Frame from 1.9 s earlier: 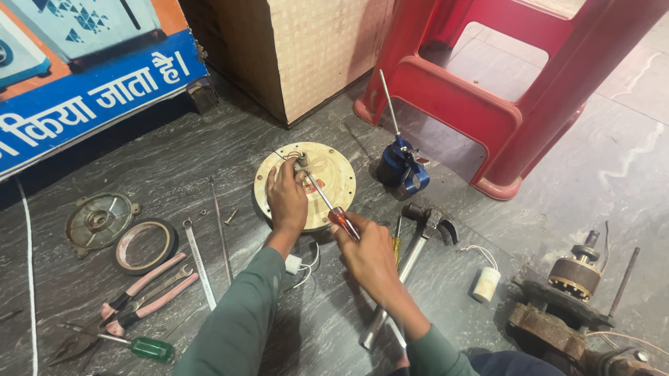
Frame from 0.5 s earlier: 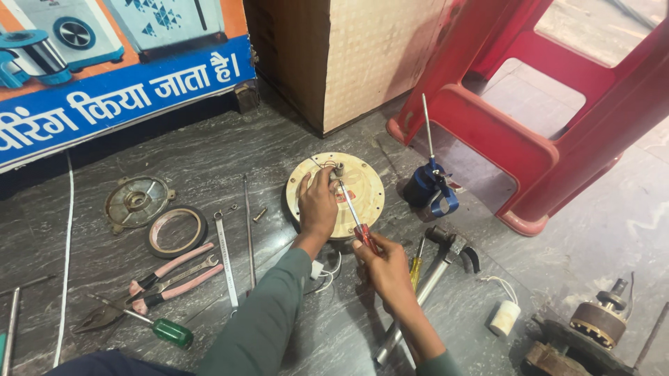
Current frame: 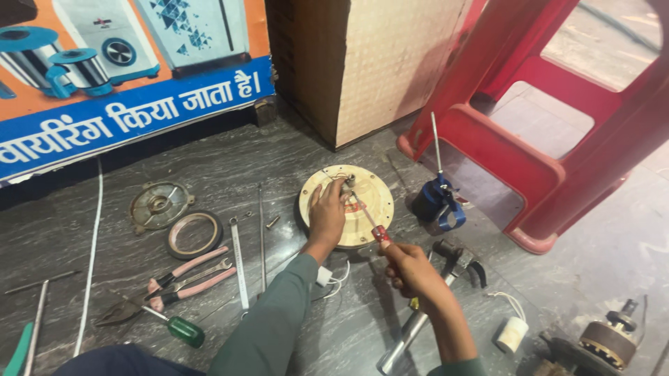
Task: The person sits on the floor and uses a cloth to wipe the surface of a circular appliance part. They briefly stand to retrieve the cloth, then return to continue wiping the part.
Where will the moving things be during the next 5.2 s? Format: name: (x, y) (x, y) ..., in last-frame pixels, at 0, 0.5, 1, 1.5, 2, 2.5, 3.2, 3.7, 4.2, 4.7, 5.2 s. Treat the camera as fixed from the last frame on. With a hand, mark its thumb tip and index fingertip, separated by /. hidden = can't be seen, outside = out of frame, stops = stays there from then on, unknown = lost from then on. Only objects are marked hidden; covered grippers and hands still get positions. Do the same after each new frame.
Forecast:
red-handled screwdriver: (374, 227) (409, 244) hidden hidden hidden hidden hidden hidden hidden (391, 269) (391, 269)
round cream fan motor housing: (346, 206) (346, 206) (346, 215) (349, 224) stops
left hand: (348, 194)/(345, 179) (351, 196)/(346, 182) (351, 208)/(346, 195) (349, 229)/(314, 195) (354, 226)/(309, 194) (316, 231)/(305, 214) (334, 227)/(323, 212) (352, 239)/(341, 211) (355, 239)/(340, 208) (353, 242)/(339, 210) (355, 250)/(337, 211)
right hand: (384, 244)/(377, 256) (407, 253)/(422, 260) (361, 238)/(378, 221) (369, 249)/(385, 234) (380, 249)/(391, 255) (375, 243)/(381, 245) (355, 234)/(369, 217) (366, 235)/(373, 217) (357, 217)/(363, 185) (385, 207)/(386, 197) (386, 217)/(382, 191)

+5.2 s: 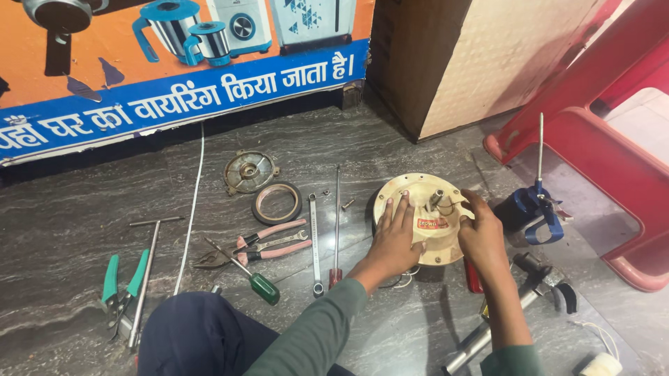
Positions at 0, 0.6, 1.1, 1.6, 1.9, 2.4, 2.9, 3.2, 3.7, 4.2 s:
right hand: (464, 218)/(464, 191) (462, 217)/(467, 188) (460, 211)/(455, 194) (468, 224)/(454, 213) (482, 219)/(464, 213) (462, 216)/(449, 208) (474, 214)/(462, 208) (474, 216)/(463, 211) (447, 227)/(454, 207) (445, 225)/(445, 211)

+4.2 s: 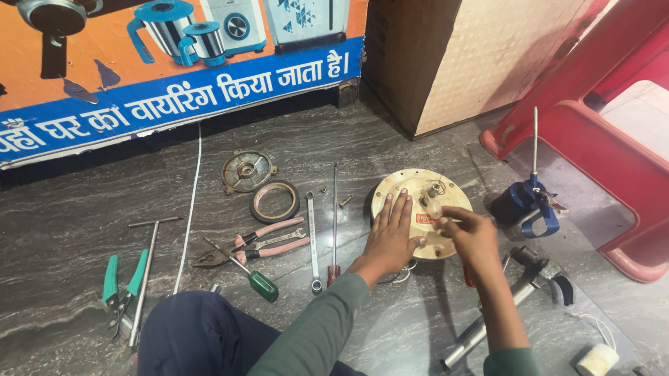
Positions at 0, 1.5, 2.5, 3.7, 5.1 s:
white capacitor with wire leads: hidden hidden (421, 269) (404, 270) (401, 275)
left hand: (424, 239)/(408, 197) (402, 233)/(403, 199) (431, 231)/(429, 225) (401, 244)/(398, 241) (391, 259)/(388, 253)
right hand: (442, 220)/(442, 206) (398, 282)/(397, 276) (440, 227)/(436, 217) (406, 240)/(404, 243) (397, 250)/(399, 257)

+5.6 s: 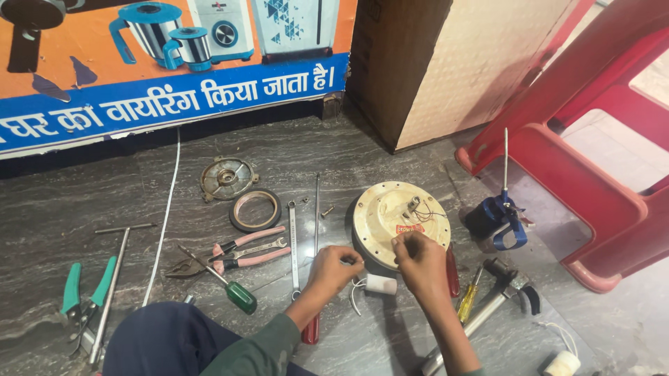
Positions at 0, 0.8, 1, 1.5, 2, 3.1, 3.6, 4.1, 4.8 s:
left hand: (363, 264)/(360, 259) (367, 270)/(365, 265) (367, 268)/(365, 265) (370, 263)/(362, 263) (366, 267)/(362, 265) (366, 268)/(361, 267) (359, 261)/(356, 259) (378, 221)/(390, 203) (459, 131)/(474, 90)
right hand: (395, 242)/(396, 244) (374, 264)/(378, 266) (377, 264)/(381, 265) (379, 266)/(374, 264) (373, 263)/(377, 265) (377, 273)/(377, 267) (376, 273)/(369, 260) (396, 242)/(397, 221) (491, 217)/(497, 185)

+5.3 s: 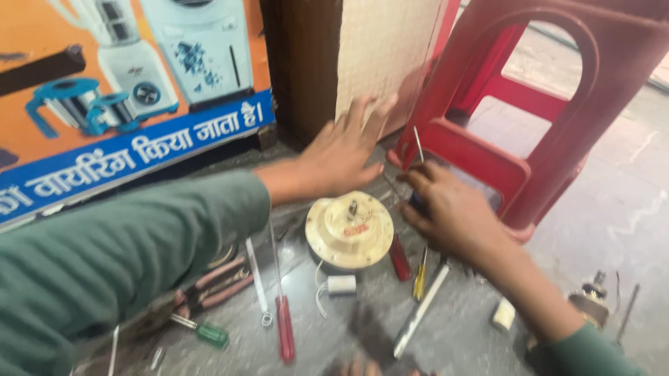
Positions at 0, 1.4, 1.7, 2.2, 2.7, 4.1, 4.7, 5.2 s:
left hand: (381, 168)/(392, 93) outside outside outside outside outside outside outside
right hand: (405, 207)/(407, 176) outside unknown

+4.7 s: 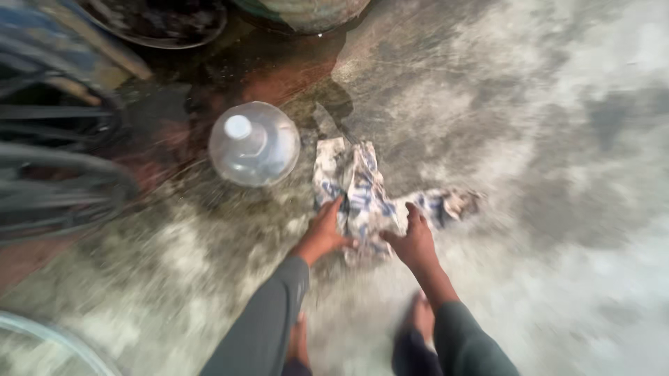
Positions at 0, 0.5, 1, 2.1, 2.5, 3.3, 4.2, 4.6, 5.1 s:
dirty patterned cloth: (374, 198) (389, 201) (426, 180) hidden hidden hidden hidden hidden hidden
left hand: (360, 244)/(339, 194) (375, 214)/(379, 206) (390, 109)/(345, 75) unknown
right hand: (381, 236)/(410, 203) (393, 202)/(382, 194) (502, 97)/(420, 119) unknown

